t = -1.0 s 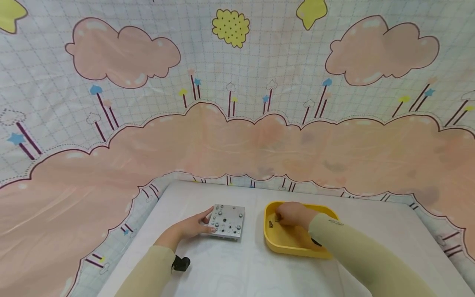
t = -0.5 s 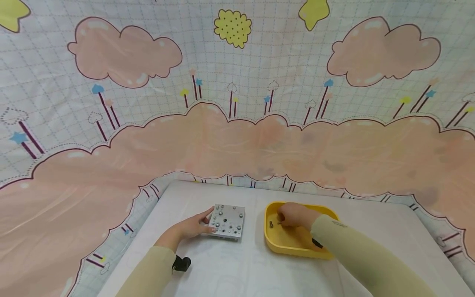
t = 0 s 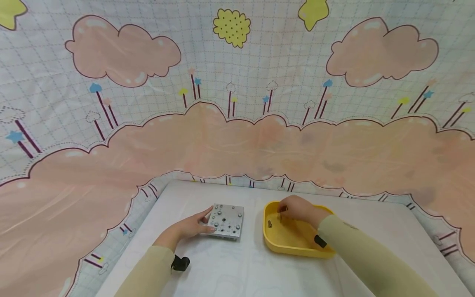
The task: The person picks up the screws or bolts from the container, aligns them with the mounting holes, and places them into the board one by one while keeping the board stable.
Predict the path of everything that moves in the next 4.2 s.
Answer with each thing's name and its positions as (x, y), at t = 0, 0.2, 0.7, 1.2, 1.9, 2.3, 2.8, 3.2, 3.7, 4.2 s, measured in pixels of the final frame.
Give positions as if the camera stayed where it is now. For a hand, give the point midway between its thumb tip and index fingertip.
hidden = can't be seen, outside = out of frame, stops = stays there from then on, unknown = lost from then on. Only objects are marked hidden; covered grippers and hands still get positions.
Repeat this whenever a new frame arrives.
small metal screw: (281, 217) (280, 213) (269, 211) (246, 212) (229, 224) stops
right hand: (274, 215) (273, 212) (262, 209) (240, 209) (224, 221) (222, 224) (222, 227) (223, 227) (223, 226) (228, 217)

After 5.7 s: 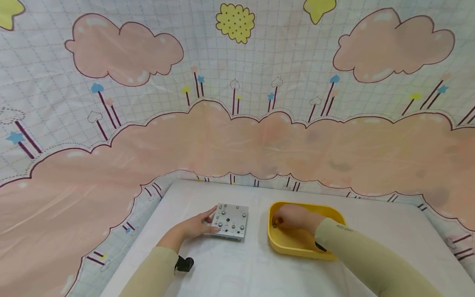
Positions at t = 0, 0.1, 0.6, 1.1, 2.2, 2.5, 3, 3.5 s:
small metal screw: (275, 225) (274, 226) (275, 225) (278, 221) (270, 208) (255, 209) (231, 214) (228, 218)
right hand: (271, 226) (270, 226) (270, 228) (273, 226) (265, 209) (250, 208) (227, 210) (223, 217)

